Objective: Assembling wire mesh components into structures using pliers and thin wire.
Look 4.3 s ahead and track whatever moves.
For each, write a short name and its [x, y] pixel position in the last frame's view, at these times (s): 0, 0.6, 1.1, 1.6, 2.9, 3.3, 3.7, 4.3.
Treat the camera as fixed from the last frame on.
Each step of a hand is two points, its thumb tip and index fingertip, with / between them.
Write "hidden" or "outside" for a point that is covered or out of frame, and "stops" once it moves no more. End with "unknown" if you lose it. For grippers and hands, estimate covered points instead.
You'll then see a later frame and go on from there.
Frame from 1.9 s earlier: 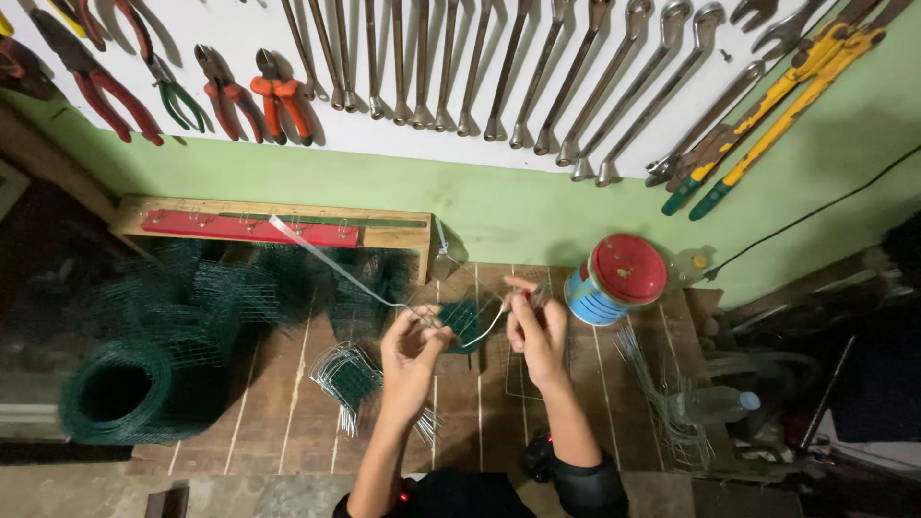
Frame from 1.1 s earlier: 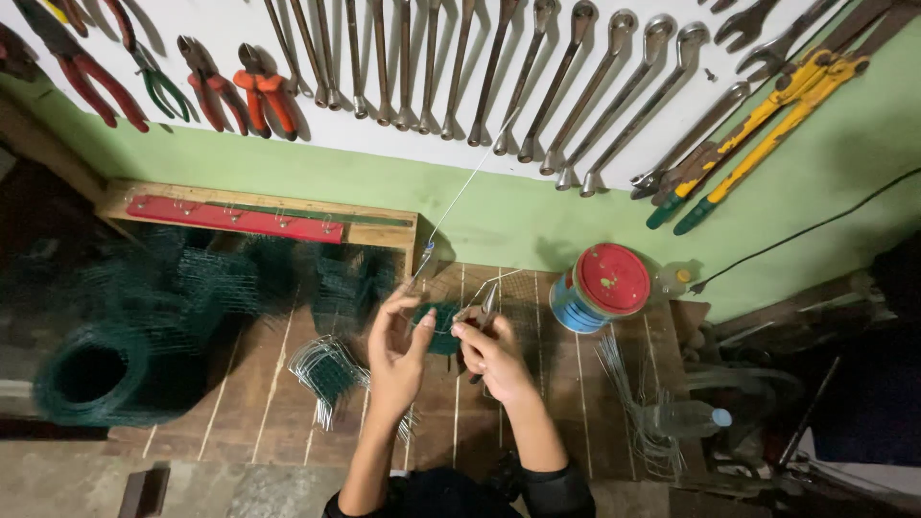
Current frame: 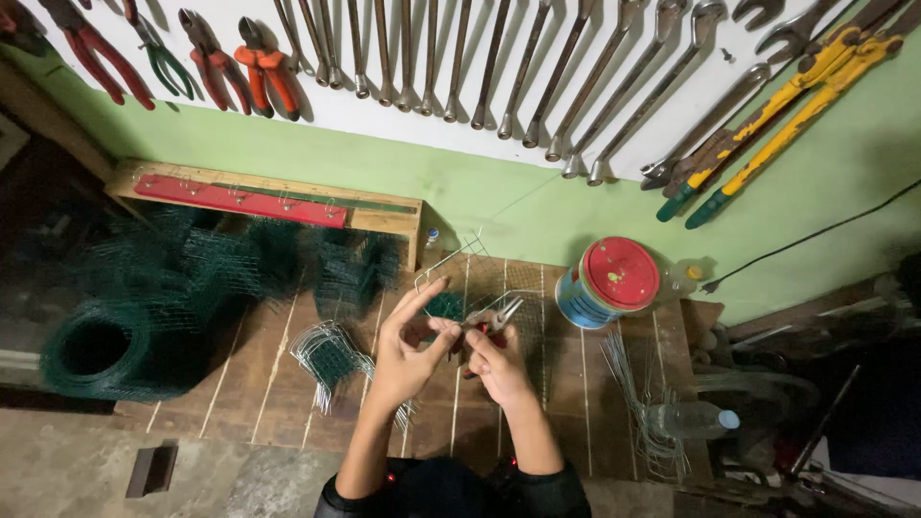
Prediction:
bent wire frame with mesh panel: [465, 281] [474, 289] [490, 305] [470, 288] [432, 263] [423, 259] stops
red-handled needle-nose pliers: [494, 324] [502, 343] [515, 339] [501, 344] [444, 310] [431, 305] stops
left hand: [457, 331]/[445, 282] [467, 337]/[455, 290] [480, 355]/[472, 307] [467, 334]/[452, 298] [423, 307]/[411, 270] [410, 301]/[400, 263] stops
right hand: [469, 337]/[472, 328] [479, 333]/[479, 328] [497, 322]/[516, 320] [482, 336]/[482, 331] [442, 313]/[441, 312] [428, 308]/[428, 303] [424, 312]/[428, 307] [423, 314]/[424, 310]

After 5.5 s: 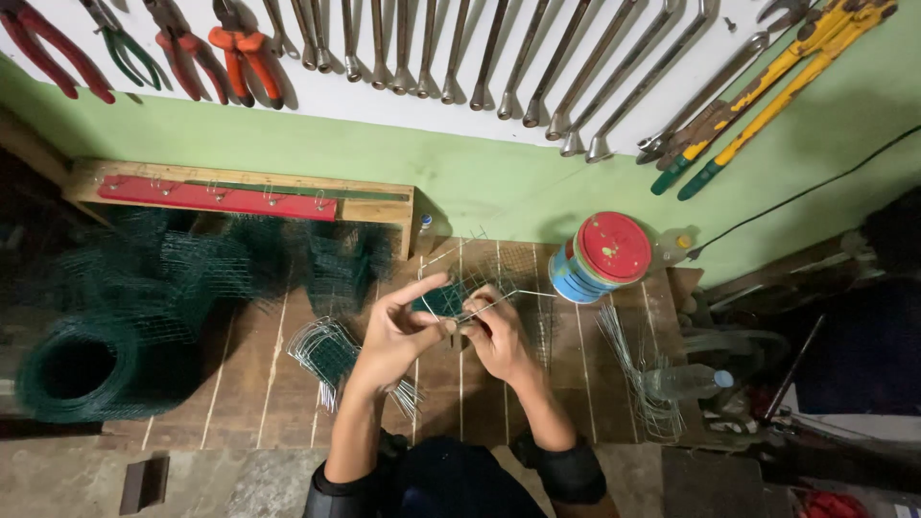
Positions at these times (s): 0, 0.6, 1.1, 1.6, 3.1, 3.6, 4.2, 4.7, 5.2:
bent wire frame with mesh panel: [468, 281] [446, 259] [440, 269] [448, 273] [445, 269] [462, 279] [489, 284] [507, 281] [520, 285]
red-handled needle-nose pliers: [473, 322] [464, 314] [450, 305] [447, 303] [465, 317] [476, 325] [496, 329] [508, 322] [517, 326]
left hand: [447, 329]/[447, 277] [442, 307]/[425, 268] [429, 307]/[419, 285] [425, 305]/[425, 292] [440, 315]/[421, 278] [451, 329]/[436, 284] [472, 337]/[464, 283] [487, 329]/[484, 281] [502, 333]/[495, 284]
right hand: [460, 322]/[467, 310] [456, 318]/[462, 309] [449, 309]/[446, 308] [448, 311]/[449, 297] [463, 321]/[465, 318] [473, 330]/[474, 311] [483, 331]/[490, 314] [502, 328]/[501, 309] [510, 334]/[509, 319]

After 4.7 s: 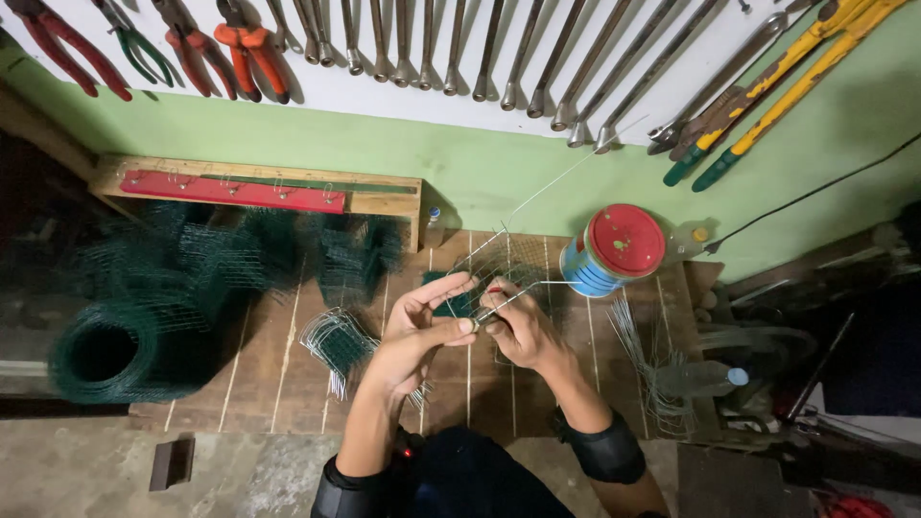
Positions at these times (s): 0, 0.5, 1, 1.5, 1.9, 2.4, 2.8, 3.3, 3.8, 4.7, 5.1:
bent wire frame with mesh panel: [489, 278] [505, 282] [505, 279] [499, 298] [520, 284] [523, 291] [487, 269] [462, 253] [470, 262] [462, 260] [469, 256]
red-handled needle-nose pliers: [491, 319] [504, 324] [530, 306] [554, 311] [561, 310] [561, 302] [532, 283] [494, 303] [492, 315] [493, 318] [493, 306]
left hand: [465, 326]/[467, 277] [482, 330]/[478, 281] [496, 331]/[475, 306] [471, 314]/[465, 301] [487, 321]/[474, 305] [509, 342]/[491, 305] [474, 320]/[459, 257] [450, 308]/[424, 235] [446, 319]/[426, 249] [444, 317]/[421, 250] [448, 312]/[431, 253]
right hand: [483, 325]/[485, 306] [495, 331]/[497, 316] [515, 303]/[511, 294] [546, 289]/[533, 292] [541, 304]/[538, 300] [564, 279]/[555, 287] [544, 267]/[533, 256] [471, 302]/[468, 297] [469, 310]/[466, 305] [466, 310]/[464, 313] [465, 303]/[460, 301]

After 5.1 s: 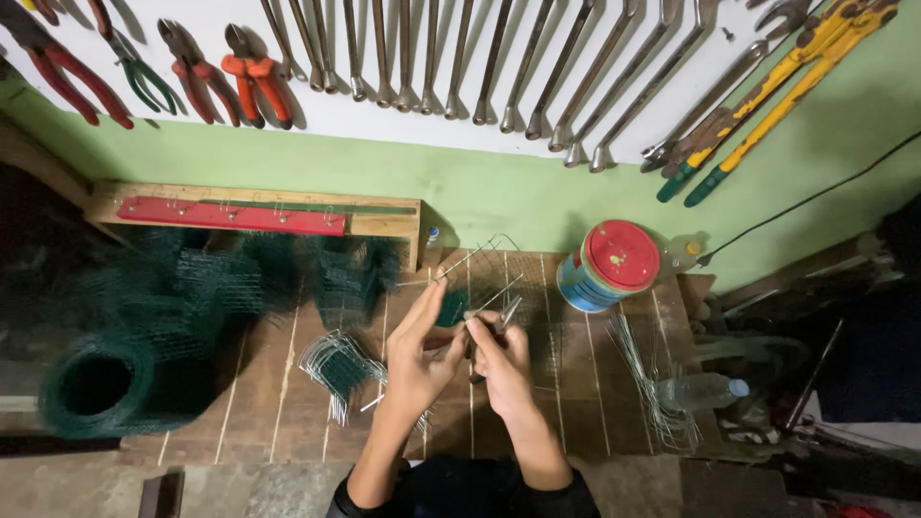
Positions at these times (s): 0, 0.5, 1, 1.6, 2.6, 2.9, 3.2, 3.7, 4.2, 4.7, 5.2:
bent wire frame with mesh panel: [476, 279] [460, 267] [461, 272] [465, 280] [473, 292] [481, 285] [475, 284] [466, 285] [480, 288] [485, 285] [475, 279]
red-handled needle-nose pliers: [499, 327] [473, 317] [467, 325] [467, 327] [474, 341] [474, 339] [491, 348] [488, 340] [496, 332] [500, 329] [478, 332]
left hand: [458, 335]/[441, 278] [453, 328]/[419, 268] [450, 330]/[418, 275] [446, 333]/[425, 275] [439, 355]/[424, 281] [444, 354]/[428, 279] [442, 352]/[427, 275] [442, 353]/[419, 276] [458, 354]/[435, 281] [466, 351]/[441, 281] [458, 344]/[431, 270]
right hand: [472, 325]/[468, 323] [478, 318]/[470, 317] [468, 326]/[462, 321] [464, 327]/[464, 323] [460, 340]/[465, 323] [462, 343]/[460, 330] [466, 342]/[465, 338] [461, 336]/[458, 333] [472, 338]/[472, 325] stops

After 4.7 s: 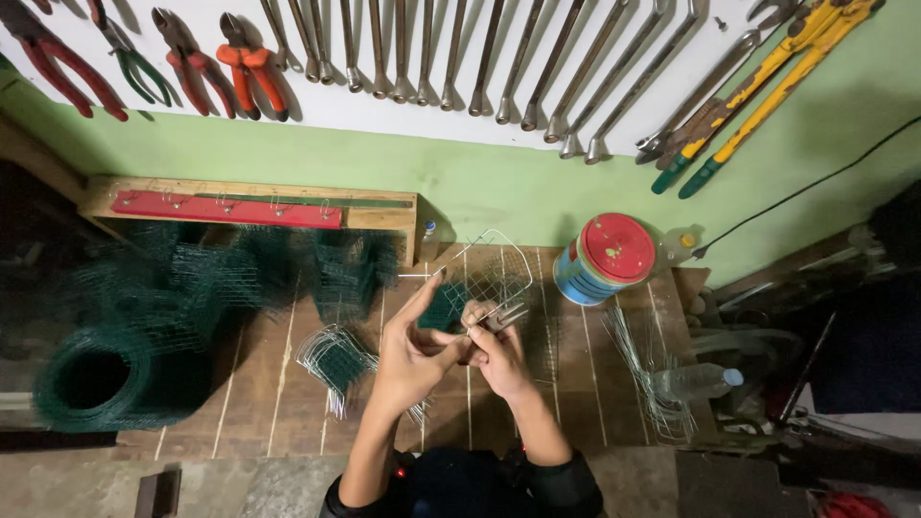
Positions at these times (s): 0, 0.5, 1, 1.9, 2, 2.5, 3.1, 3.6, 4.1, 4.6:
bent wire frame with mesh panel: [482, 278] [472, 271] [495, 272] [530, 285] [533, 283] [516, 259] [529, 278] [522, 270] [529, 272] [537, 274]
red-handled needle-nose pliers: [497, 322] [475, 325] [492, 327] [524, 322] [526, 320] [516, 308] [515, 314] [519, 316] [526, 328] [533, 327]
left hand: [463, 343]/[438, 273] [454, 335]/[428, 261] [476, 335]/[448, 267] [501, 347]/[488, 280] [504, 344]/[492, 280] [505, 314]/[478, 257] [504, 315]/[498, 289] [508, 322]/[482, 278] [522, 341]/[483, 277] [524, 344]/[488, 275]
right hand: [475, 331]/[477, 318] [473, 325]/[472, 319] [486, 323]/[483, 313] [512, 334]/[510, 315] [513, 330]/[514, 313] [514, 315]/[514, 310] [522, 319]/[509, 310] [522, 324]/[514, 310] [526, 326]/[521, 312] [531, 333]/[523, 314]

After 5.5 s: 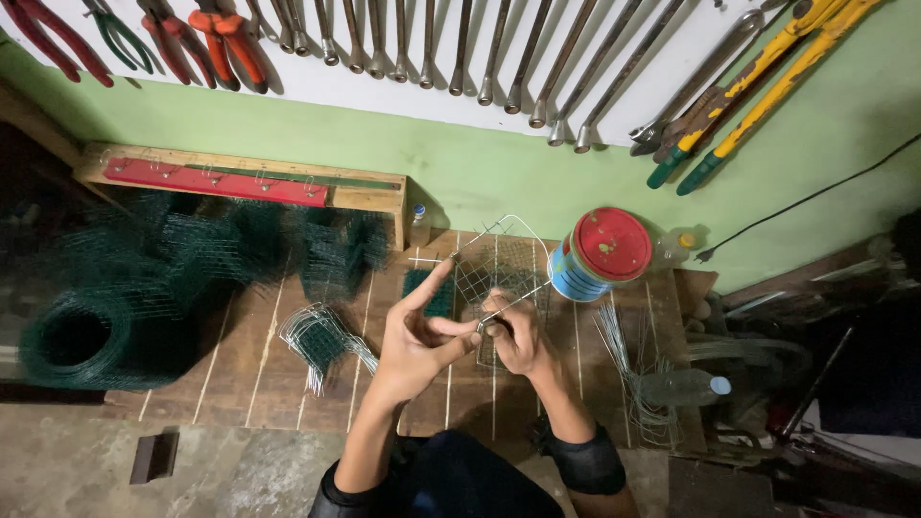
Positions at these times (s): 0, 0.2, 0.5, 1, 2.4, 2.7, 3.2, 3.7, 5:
bent wire frame with mesh panel: [499, 265] [500, 266] [485, 265] [485, 277] [483, 278] [476, 277] [468, 276] [473, 279] [458, 267]
red-handled needle-nose pliers: [491, 324] [490, 323] [508, 307] [533, 303] [523, 322] [513, 323] [508, 315] [525, 306] [480, 302]
left hand: [472, 340]/[448, 262] [469, 338]/[446, 262] [462, 331]/[436, 256] [444, 314]/[439, 260] [465, 317]/[461, 300] [459, 313]/[455, 295] [451, 307]/[445, 298] [451, 321]/[441, 313] [462, 303]/[457, 277]
right hand: [487, 326]/[487, 310] [482, 320]/[484, 313] [494, 318]/[496, 300] [513, 297]/[511, 306] [501, 308]/[495, 326] [492, 308]/[495, 334] [487, 305]/[488, 328] [507, 298]/[509, 315] [482, 306]/[480, 301]

